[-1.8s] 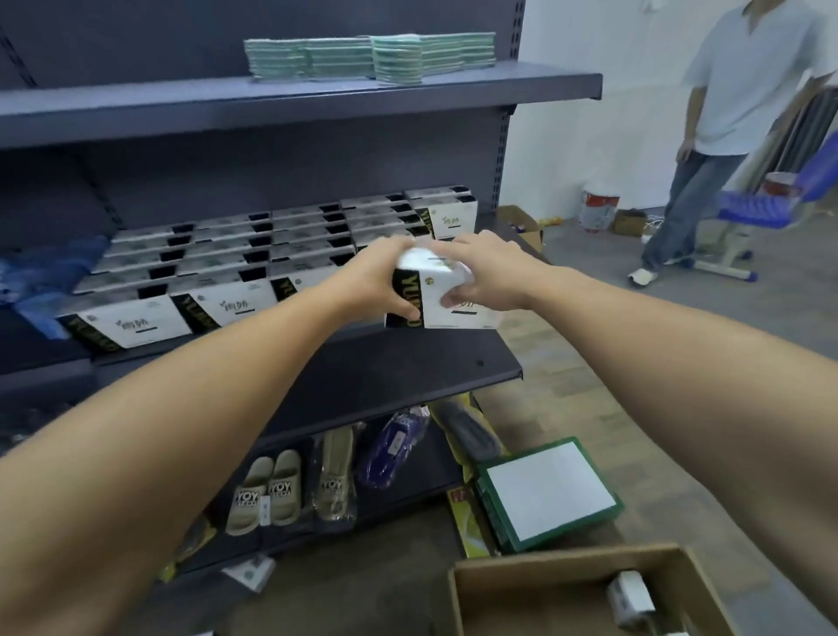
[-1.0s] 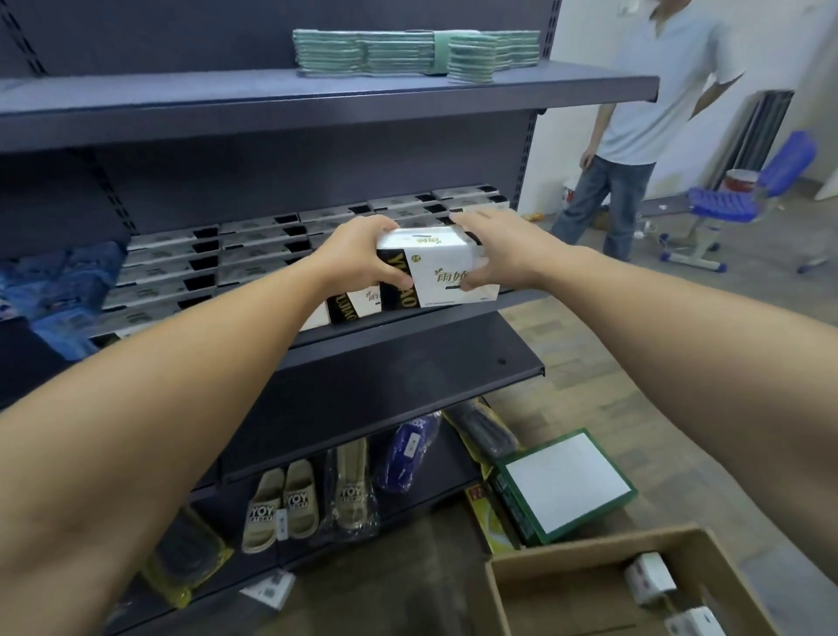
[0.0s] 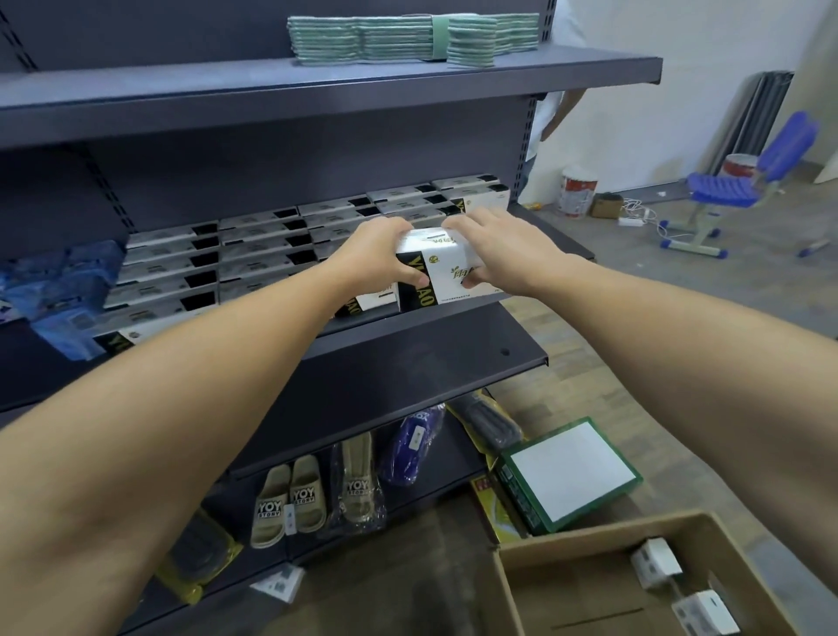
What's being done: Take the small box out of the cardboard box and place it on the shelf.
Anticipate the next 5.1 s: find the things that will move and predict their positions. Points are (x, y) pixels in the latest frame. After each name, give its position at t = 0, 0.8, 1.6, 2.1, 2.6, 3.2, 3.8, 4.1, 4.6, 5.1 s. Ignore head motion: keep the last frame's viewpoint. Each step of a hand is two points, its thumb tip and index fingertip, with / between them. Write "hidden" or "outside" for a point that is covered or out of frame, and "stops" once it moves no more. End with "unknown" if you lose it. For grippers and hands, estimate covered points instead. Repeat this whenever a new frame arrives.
small white and black box: (439, 268) (493, 238) (500, 220) (479, 219) (496, 219) stops
left hand: (429, 281)/(416, 237) (485, 246)/(469, 202) (478, 211)/(472, 197) (456, 199)/(454, 189) (465, 202)/(460, 186) (591, 287)/(592, 261) (829, 532)/outside outside (787, 571)/(791, 527) (731, 540)/(744, 518)
right hand: (466, 283)/(448, 222) (520, 243)/(505, 201) (519, 222)/(503, 189) (492, 220)/(478, 193) (499, 223)/(496, 187) (617, 312)/(645, 280) outside outside (824, 603)/outside (764, 578)/(791, 555)

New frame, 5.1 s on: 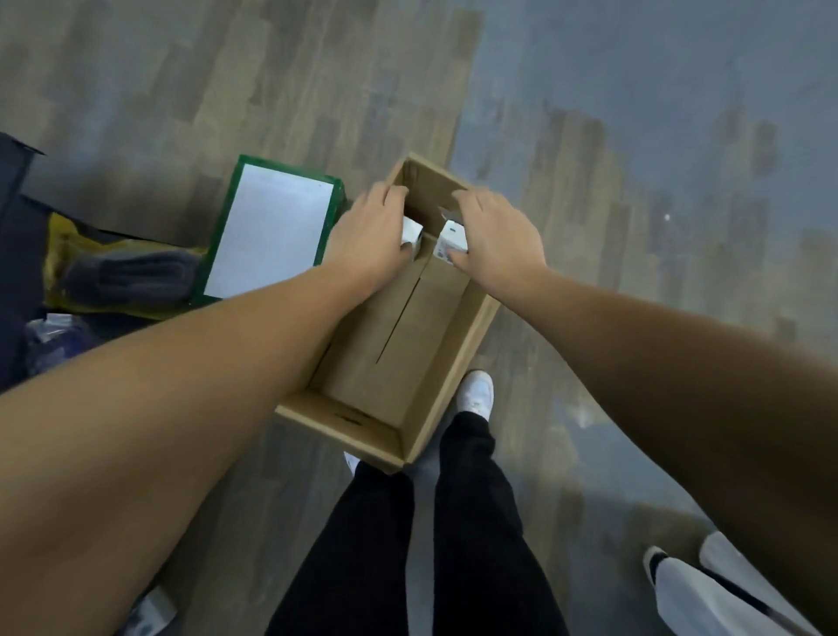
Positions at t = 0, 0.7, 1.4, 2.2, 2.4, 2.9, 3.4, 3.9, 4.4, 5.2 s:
small white and black box: (411, 235) (411, 235) (412, 241) (411, 159) (392, 98) outside outside hidden hidden hidden
left hand: (405, 236)/(402, 190) (401, 235)/(405, 204) (401, 239)/(408, 210) (384, 154)/(385, 117) (350, 96)/(345, 31) outside unknown
right hand: (452, 248)/(461, 193) (419, 241)/(425, 212) (414, 248)/(416, 224) (419, 166)/(427, 126) (400, 110)/(406, 46) outside outside unknown

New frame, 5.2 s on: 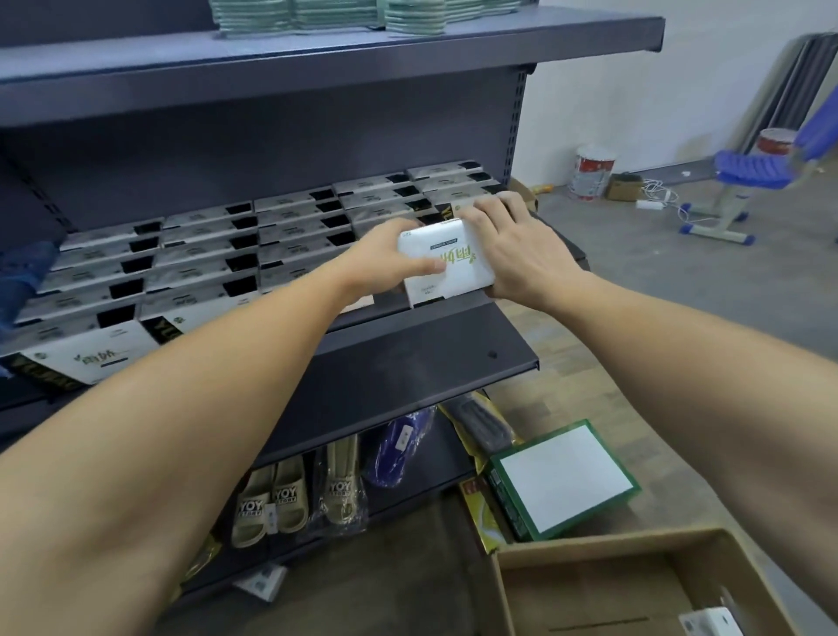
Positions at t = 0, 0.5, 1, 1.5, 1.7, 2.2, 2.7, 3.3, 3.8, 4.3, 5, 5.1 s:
small white and black box: (443, 262) (463, 253) (477, 245) (478, 263) (469, 264) (467, 248) (482, 246) (468, 230) (482, 229) stops
left hand: (447, 268)/(430, 241) (474, 260)/(433, 218) (464, 267)/(450, 211) (465, 280)/(443, 257) (471, 273)/(446, 248) (448, 263)/(440, 208) (452, 246)/(445, 213) (443, 230)/(436, 204) (448, 231)/(442, 202) (513, 286)/(509, 256) (800, 532)/(822, 465) outside
right hand: (490, 290)/(473, 214) (498, 282)/(494, 215) (506, 265)/(481, 209) (506, 270)/(492, 199) (490, 267)/(481, 231) (498, 260)/(485, 212) (506, 247)/(494, 208) (488, 229)/(475, 203) (498, 245)/(490, 202) (554, 307)/(568, 260) outside outside

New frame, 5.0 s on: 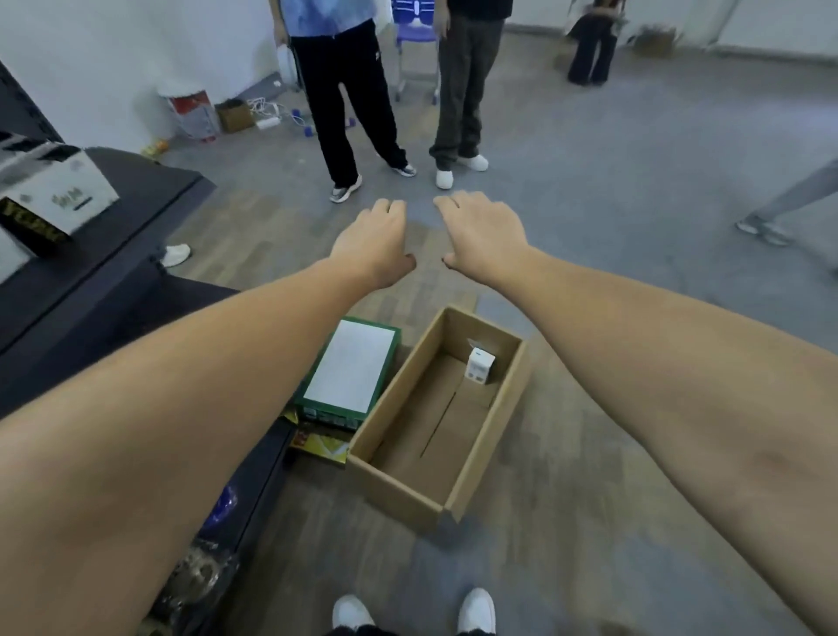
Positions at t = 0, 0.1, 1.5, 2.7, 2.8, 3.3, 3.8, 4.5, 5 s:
small white and black box: (479, 366) (479, 366) (479, 366) (471, 371) (468, 366) (471, 312) (466, 222) (397, 177) (204, 215)
left hand: (410, 257)/(398, 214) (437, 265)/(424, 222) (479, 328)/(478, 307) (459, 364)/(460, 346) (459, 366)/(459, 344) (468, 309)/(466, 297) (466, 221)/(461, 194) (407, 174)/(387, 142) (234, 226)/(155, 157)
right hand: (448, 253)/(444, 205) (474, 261)/(472, 215) (490, 338)/(494, 320) (475, 374)/(477, 356) (471, 370)/(476, 352) (475, 311)/(477, 295) (471, 225)/(475, 197) (414, 173)/(399, 136) (270, 218)/(195, 140)

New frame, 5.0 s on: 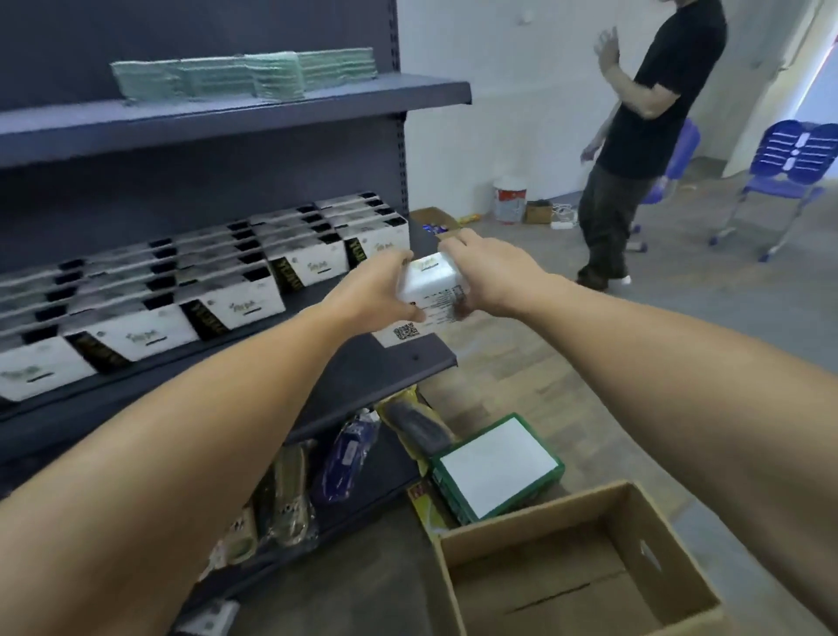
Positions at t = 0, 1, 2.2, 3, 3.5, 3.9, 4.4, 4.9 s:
small white and black box: (424, 296) (271, 262) (301, 275) (314, 260) (305, 289) (311, 277) (358, 261) (366, 252)
left hand: (430, 316)/(415, 255) (268, 285)/(256, 242) (302, 312)/(282, 269) (301, 310)/(307, 264) (306, 304)/(300, 258) (310, 294)/(299, 250) (335, 276)/(327, 266) (336, 268)/(332, 264)
right hand: (459, 321)/(443, 252) (318, 286)/(288, 205) (343, 308)/(317, 228) (334, 279)/(344, 231) (342, 296)/(311, 255) (355, 278)/(325, 245) (390, 263)/(366, 237) (389, 256)/(368, 234)

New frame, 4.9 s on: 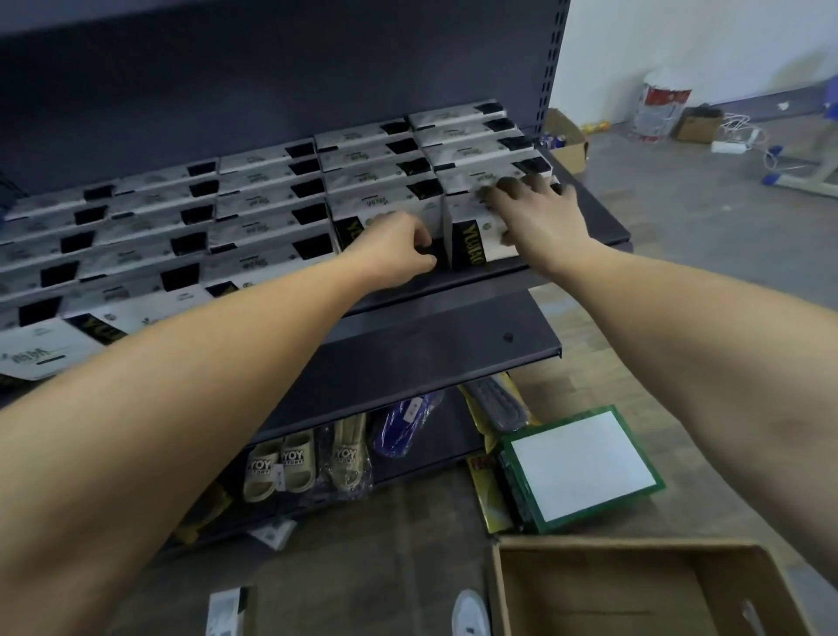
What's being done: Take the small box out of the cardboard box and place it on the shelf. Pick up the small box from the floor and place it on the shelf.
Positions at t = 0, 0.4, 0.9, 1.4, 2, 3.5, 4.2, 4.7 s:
left hand: (435, 253)/(428, 240) (421, 247)/(415, 210) (323, 310)/(301, 267) (43, 600)/outside outside outside outside outside
right hand: (518, 233)/(491, 191) (507, 243)/(481, 182) (370, 300)/(357, 257) (56, 570)/(24, 523) outside outside outside outside

